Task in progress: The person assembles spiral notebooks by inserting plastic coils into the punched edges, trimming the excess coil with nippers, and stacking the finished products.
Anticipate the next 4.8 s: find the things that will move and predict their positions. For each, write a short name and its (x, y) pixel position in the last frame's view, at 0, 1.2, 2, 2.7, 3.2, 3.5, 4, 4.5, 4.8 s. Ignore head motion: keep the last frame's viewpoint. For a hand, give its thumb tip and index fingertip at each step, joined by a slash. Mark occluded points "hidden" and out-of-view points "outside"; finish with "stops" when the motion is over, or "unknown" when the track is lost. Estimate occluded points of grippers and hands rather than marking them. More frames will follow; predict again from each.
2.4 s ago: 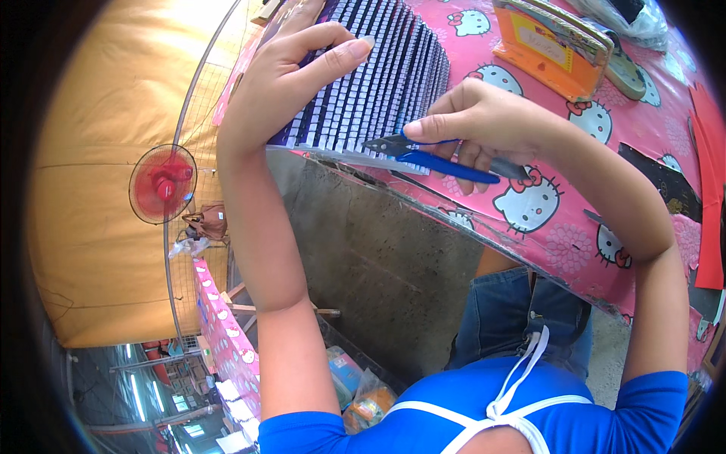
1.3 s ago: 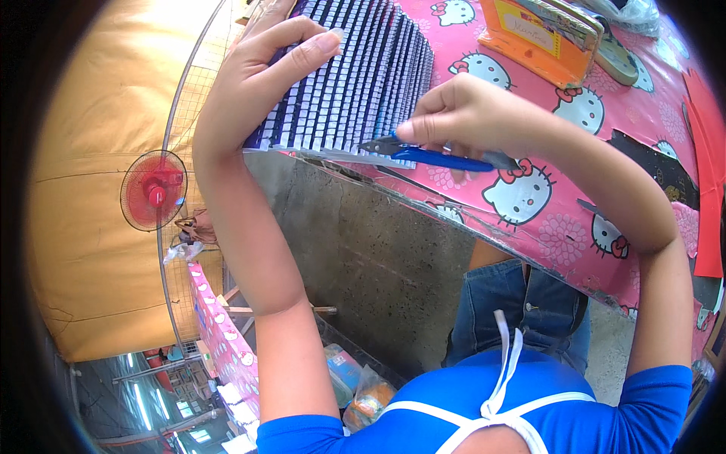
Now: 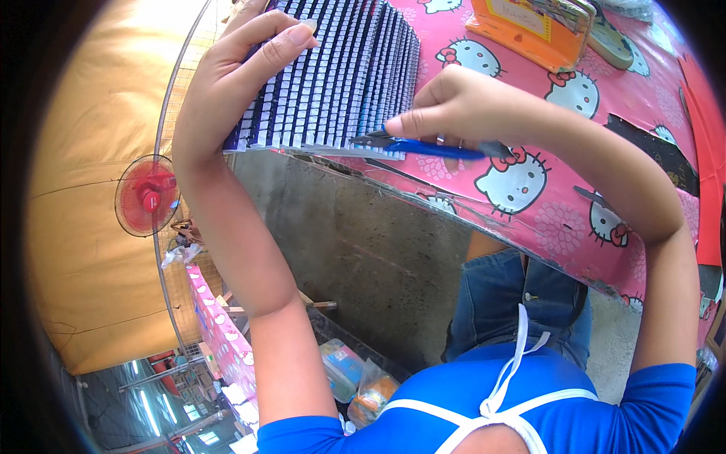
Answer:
blue-handled nippers: (408, 144) (410, 162) (426, 147) (410, 151) (418, 157) (421, 163) (414, 158) (418, 160) (428, 166)
right hand: (395, 139)/(426, 135) (403, 136)/(439, 135) (430, 151)/(426, 107) (430, 148)/(426, 114) (436, 153)/(428, 120) (422, 142)/(446, 131) (432, 150)/(434, 128) (444, 155)/(430, 120) (425, 141)/(454, 139)

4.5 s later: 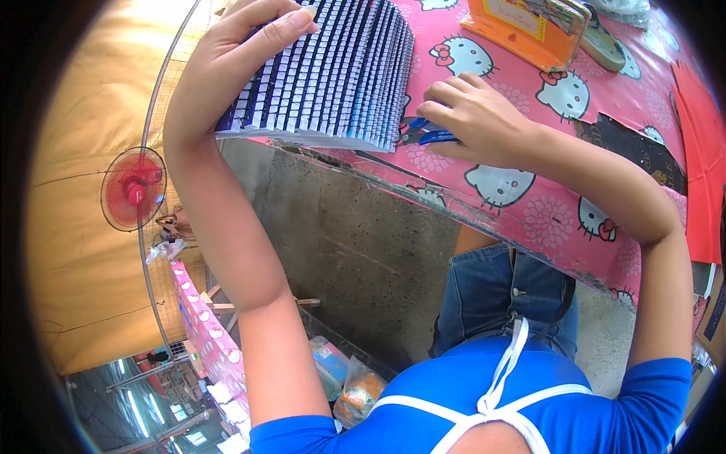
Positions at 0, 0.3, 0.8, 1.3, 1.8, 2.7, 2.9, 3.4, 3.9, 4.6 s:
blue-handled nippers: (424, 133) (434, 137) (410, 140) (418, 148) (390, 152) hidden hidden (532, 69) stops
stack of purple spiral notebooks: (320, 72) (320, 72) (320, 72) (320, 72) (320, 72) (310, 54) (311, 49) (312, 47) (312, 45) (290, 35)
left hand: (308, 22)/(313, 32) (309, 20)/(316, 34) (301, 24)/(306, 34) (306, 22)/(310, 36) (311, 19)/(315, 29) (315, 144)/(320, 127) (309, 123)/(322, 102) (264, 106)/(274, 94) (293, 107)/(319, 84) (230, 124)/(227, 119)
right hand: (435, 147)/(423, 113) (417, 133)/(445, 132) (437, 149)/(423, 115) (423, 138)/(449, 126) (437, 145)/(432, 116) (437, 41)/(413, 25) (438, 46)/(418, 32) (446, 108)/(434, 76) (450, 82)/(432, 58) (546, 138)/(562, 77)

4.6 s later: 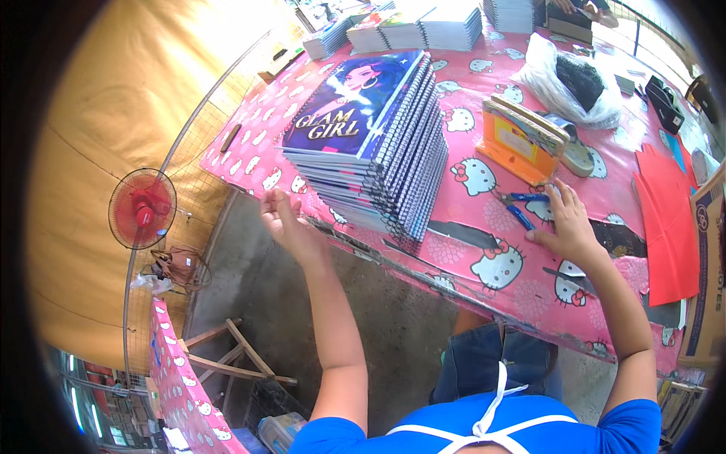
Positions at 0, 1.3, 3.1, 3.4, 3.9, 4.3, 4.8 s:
blue-handled nippers: (520, 207) (420, 157) (431, 177) (439, 179) (431, 186) (433, 193) (430, 198)
bunch of black coil offcuts: hidden hidden (344, 199) (353, 197) (355, 204) (355, 207) (360, 212)
left hand: (284, 190)/(278, 184) (377, 173)/(358, 163) (364, 174)/(354, 178) (373, 175)/(357, 178) (377, 184)/(358, 182) (380, 188)/(355, 187) (389, 196)/(365, 190)
right hand: (530, 236)/(544, 187) (413, 171)/(414, 131) (415, 195)/(459, 170) (416, 188)/(456, 162) (416, 195)/(454, 167) (422, 200)/(458, 172) (420, 207)/(455, 182)

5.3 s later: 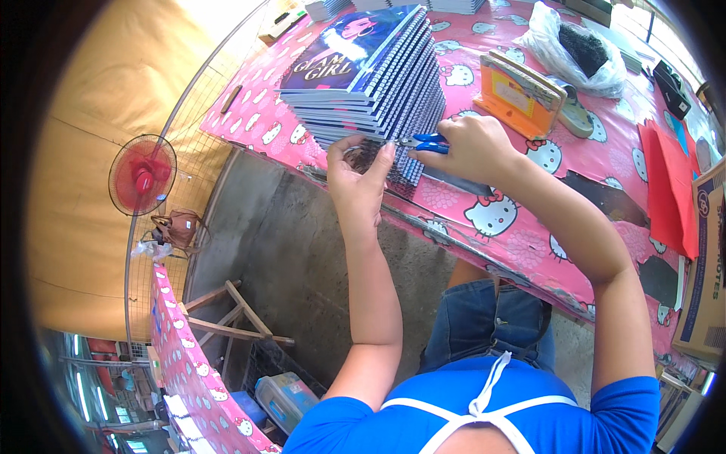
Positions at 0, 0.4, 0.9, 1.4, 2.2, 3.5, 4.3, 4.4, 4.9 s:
blue-handled nippers: (424, 143) (422, 148) (426, 156) (428, 166) (426, 168) (430, 172) (441, 179) stops
bunch of black coil offcuts: (360, 157) (359, 164) (364, 168) (362, 176) (372, 180) (383, 186) (379, 193) (383, 190) (390, 192)
left hand: (381, 144)/(359, 137) (385, 148)/(362, 144) (390, 157)/(364, 148) (387, 164)/(365, 157) (394, 171)/(370, 163) (404, 180)/(381, 171) (401, 185)/(383, 179) (404, 185)/(385, 178) (412, 188)/(387, 181)
right hand: (418, 160)/(453, 140) (414, 163)/(449, 142) (420, 173)/(452, 153) (426, 185)/(457, 167) (425, 185)/(454, 169) (429, 186)/(451, 161) (440, 193)/(463, 177) (439, 186)/(461, 167) (439, 185)/(460, 165)

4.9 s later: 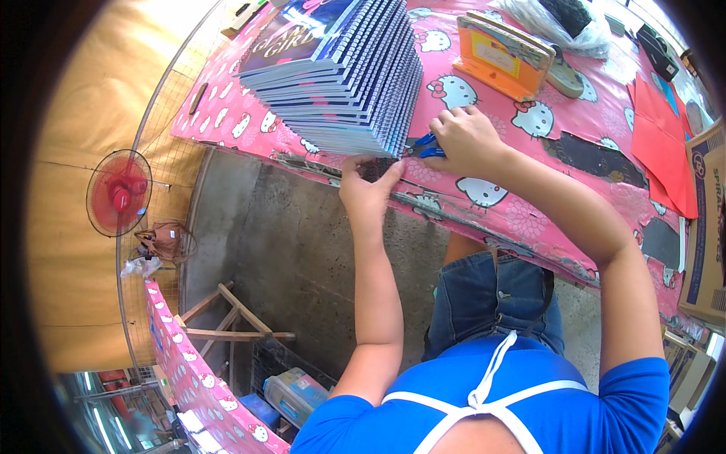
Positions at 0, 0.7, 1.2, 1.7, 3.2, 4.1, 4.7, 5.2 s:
blue-handled nippers: (424, 148) (427, 145) (513, 135) (512, 139) (402, 69) (395, 90) (405, 93) (405, 101)
bunch of black coil offcuts: (373, 169) (375, 173) (408, 179) (562, 6) hidden hidden hidden hidden
left hand: (397, 162)/(369, 158) (396, 164)/(374, 163) (430, 174)/(411, 163) outside (382, 31)/(392, 7) (388, 35)/(376, 35) (386, 44)/(371, 45) (379, 43)/(370, 39)
right hand: (425, 157)/(446, 133) (431, 161)/(443, 129) (499, 115)/(501, 151) (515, 106)/(494, 144) (404, 91)/(408, 52) (394, 83)/(397, 86) (399, 108)/(404, 82) (407, 116)/(408, 90)

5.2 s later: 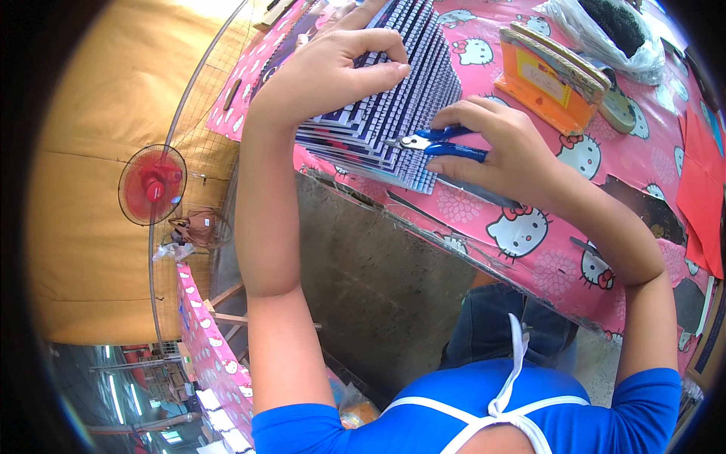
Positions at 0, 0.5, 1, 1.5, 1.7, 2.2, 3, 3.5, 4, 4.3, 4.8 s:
blue-handled nippers: (433, 143) (435, 147) (433, 150) (436, 163) (441, 152) (439, 151) (435, 160) (443, 167) (446, 183) (438, 172) (435, 172)
left hand: (402, 73)/(392, 64) (404, 70)/(384, 66) (397, 68)/(377, 68) (396, 66)/(377, 69) (397, 65)/(378, 66) (397, 71)/(386, 67) (399, 68)/(384, 73) (396, 71)/(390, 66) (398, 66)/(386, 70) (393, 64)/(379, 72) (399, 64)/(386, 71)
right hand: (434, 163)/(437, 129) (433, 165)/(438, 134) (433, 168)/(440, 141) (430, 169)/(440, 153) (445, 172)/(447, 132) (446, 169)/(448, 133) (439, 178)/(447, 143) (447, 186)/(451, 147) (437, 174)/(447, 178) (432, 183)/(444, 160) (442, 186)/(446, 152)

